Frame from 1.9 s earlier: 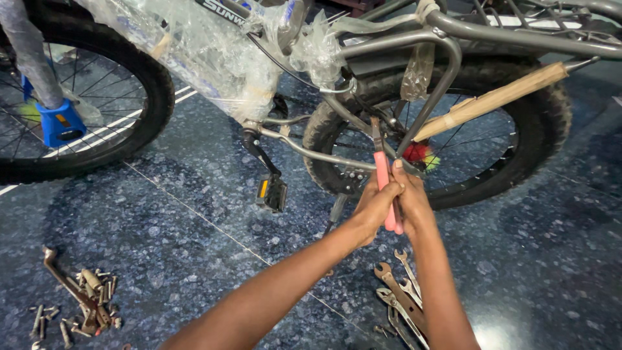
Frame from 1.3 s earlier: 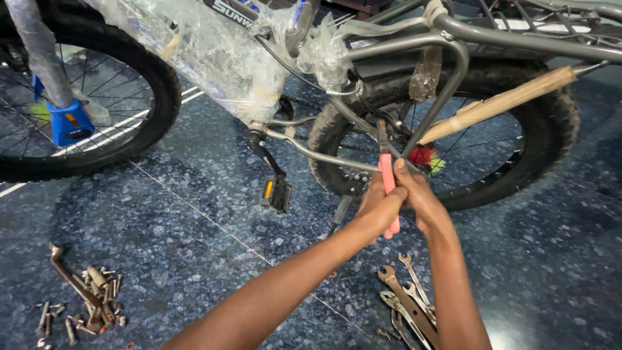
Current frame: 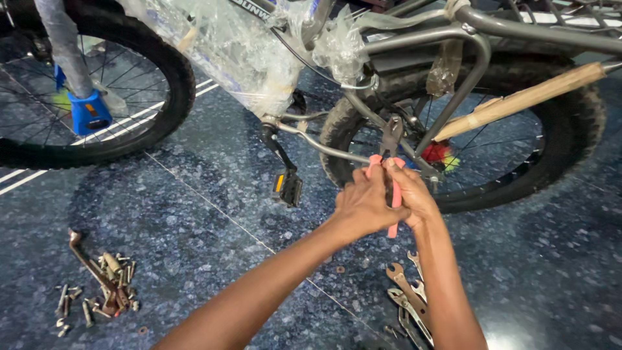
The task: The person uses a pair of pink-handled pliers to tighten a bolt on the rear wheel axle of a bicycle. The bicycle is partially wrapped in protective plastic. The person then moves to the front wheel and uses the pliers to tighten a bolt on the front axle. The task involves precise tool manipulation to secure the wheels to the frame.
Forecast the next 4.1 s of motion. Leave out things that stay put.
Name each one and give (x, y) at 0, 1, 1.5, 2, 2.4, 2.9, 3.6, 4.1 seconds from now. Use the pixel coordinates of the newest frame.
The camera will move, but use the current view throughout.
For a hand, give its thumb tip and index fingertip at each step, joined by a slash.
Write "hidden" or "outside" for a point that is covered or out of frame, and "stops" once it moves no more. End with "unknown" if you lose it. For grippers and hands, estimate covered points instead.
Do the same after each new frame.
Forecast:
left hand: (404, 214)/(379, 169) (394, 186)/(402, 177) (385, 191)/(400, 185) (387, 190)/(400, 186) (386, 186)/(401, 193) (394, 188)/(402, 198) (395, 195)/(403, 193) (401, 196)/(404, 193)
right hand: (390, 162)/(374, 168) (403, 150)/(380, 162) (394, 153)/(376, 163) (403, 154)/(380, 164) stops

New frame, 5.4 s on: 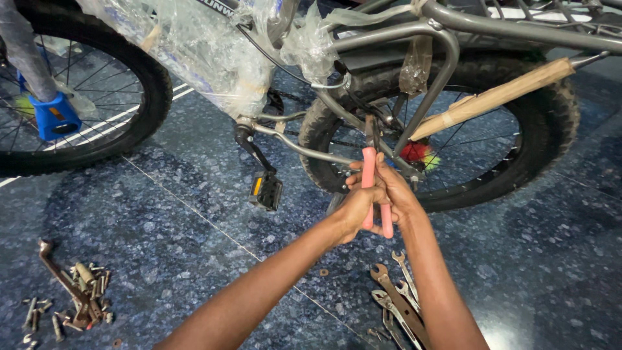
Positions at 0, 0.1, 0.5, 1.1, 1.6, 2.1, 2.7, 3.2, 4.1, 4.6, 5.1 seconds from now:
left hand: (385, 199)/(390, 193) (385, 198)/(389, 191) (386, 196)/(393, 195) (378, 195)/(374, 199) (376, 196)/(374, 201) (377, 197)/(390, 190) (391, 197)/(404, 197) (383, 204)/(396, 196) (385, 208)/(393, 196) (387, 201)/(393, 193) (379, 192)/(379, 191)
right hand: (383, 154)/(354, 168) (382, 154)/(353, 169) (382, 158)/(362, 174) (382, 156)/(360, 168) (376, 157)/(364, 177) (370, 163)/(383, 184) (376, 161)/(391, 157) (375, 162)/(385, 152) (383, 167)/(381, 156) (385, 164)/(380, 157) (372, 169)/(371, 155)

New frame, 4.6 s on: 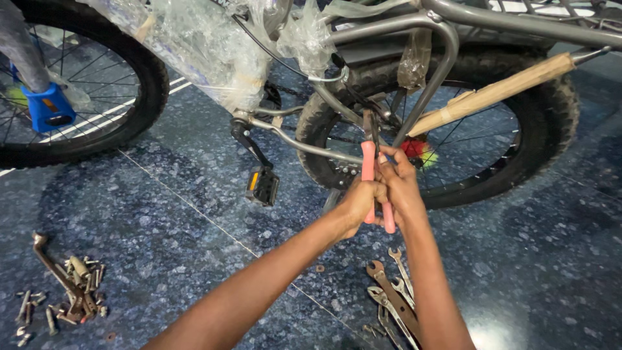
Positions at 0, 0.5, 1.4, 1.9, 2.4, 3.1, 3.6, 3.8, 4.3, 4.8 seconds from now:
pink-handled pliers: (372, 163) (371, 162) (358, 163) (366, 164) (379, 165) (384, 159) stops
left hand: (383, 196)/(389, 188) (375, 186)/(374, 185) (342, 179)/(344, 179) (378, 184)/(372, 178) (395, 186)/(379, 183) (410, 180)/(390, 179) (403, 176)/(386, 177) (400, 175)/(385, 177) (399, 170)/(385, 175) (398, 170)/(383, 174)
right hand: (381, 159)/(376, 152) (368, 163)/(367, 149) (369, 178)/(367, 161) (376, 169)/(372, 160) (386, 170)/(382, 159) (391, 167)/(383, 155) (391, 166)/(385, 152) stops

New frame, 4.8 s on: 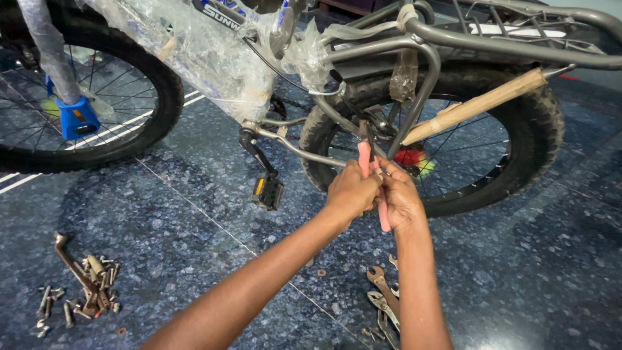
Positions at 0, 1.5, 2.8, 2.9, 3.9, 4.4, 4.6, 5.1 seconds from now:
left hand: (380, 174)/(368, 178) (368, 158)/(370, 169) (369, 190)/(375, 183) (373, 189)/(377, 200) (373, 191)/(372, 173) (373, 190)/(386, 198) (374, 187)/(386, 198) (375, 190)/(379, 196)
right hand: (375, 173)/(370, 156) (377, 169)/(372, 153) (368, 161)/(368, 147) (365, 160)/(366, 145) (367, 162)/(367, 151) (371, 165)/(380, 147) (369, 167)/(375, 149) (367, 164)/(365, 154)

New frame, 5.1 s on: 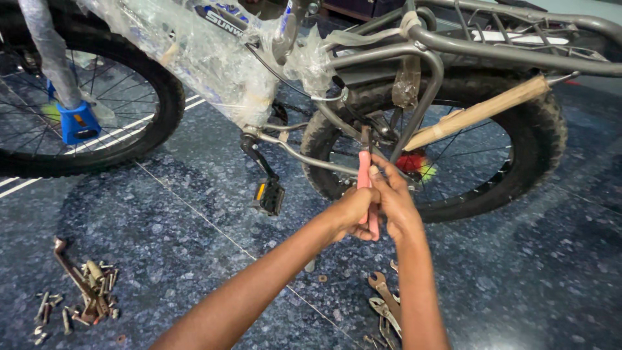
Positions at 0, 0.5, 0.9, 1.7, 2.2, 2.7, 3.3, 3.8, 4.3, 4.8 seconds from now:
pink-handled pliers: (365, 173) (370, 172) (368, 172) (367, 172) (377, 171) (384, 171) (375, 172) stops
left hand: (379, 196)/(382, 203) (385, 197)/(392, 207) (379, 198)/(380, 212) (376, 197)/(386, 211) (391, 195)/(401, 203) (395, 193)/(406, 200) (387, 199)/(397, 202) (388, 197)/(400, 201) (386, 200)/(392, 205) (391, 194)/(394, 184)
right hand: (371, 170)/(369, 159) (376, 167)/(372, 154) (373, 169)/(372, 154) (371, 172)/(373, 159) (385, 177)/(387, 157) (395, 179)/(394, 154) (381, 181)/(379, 164) (382, 180)/(379, 161) (387, 192)/(380, 164) (388, 189)/(382, 165)

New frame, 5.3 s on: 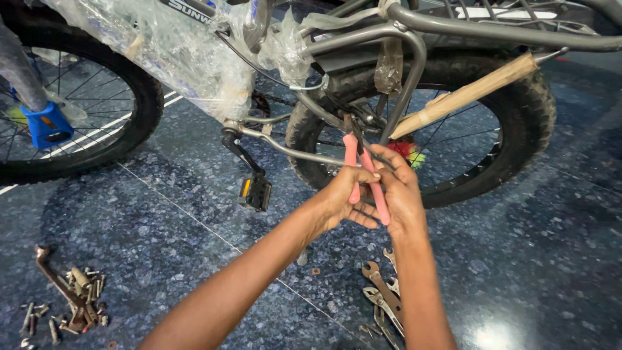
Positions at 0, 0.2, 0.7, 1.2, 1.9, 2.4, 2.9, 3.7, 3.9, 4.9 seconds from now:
pink-handled pliers: (358, 158) (359, 158) (351, 158) (323, 174) (203, 200) (119, 157) (69, 132) (1, 128) (38, 134) (24, 126)
left hand: (376, 173)/(386, 187) (375, 169)/(384, 186) (369, 171)/(369, 181) (320, 213)/(334, 180) (212, 219)/(200, 209) (168, 197)/(115, 160) (133, 217)/(119, 173) outside outside (5, 140)/(14, 148)
right hand: (378, 165)/(372, 150) (388, 159)/(385, 144) (375, 162)/(375, 152) (333, 183)/(342, 172) (211, 215)/(202, 220) (116, 184)/(124, 178) (74, 151)/(88, 151) outside/(7, 135) (22, 131)/(31, 143) (32, 110)/(41, 131)

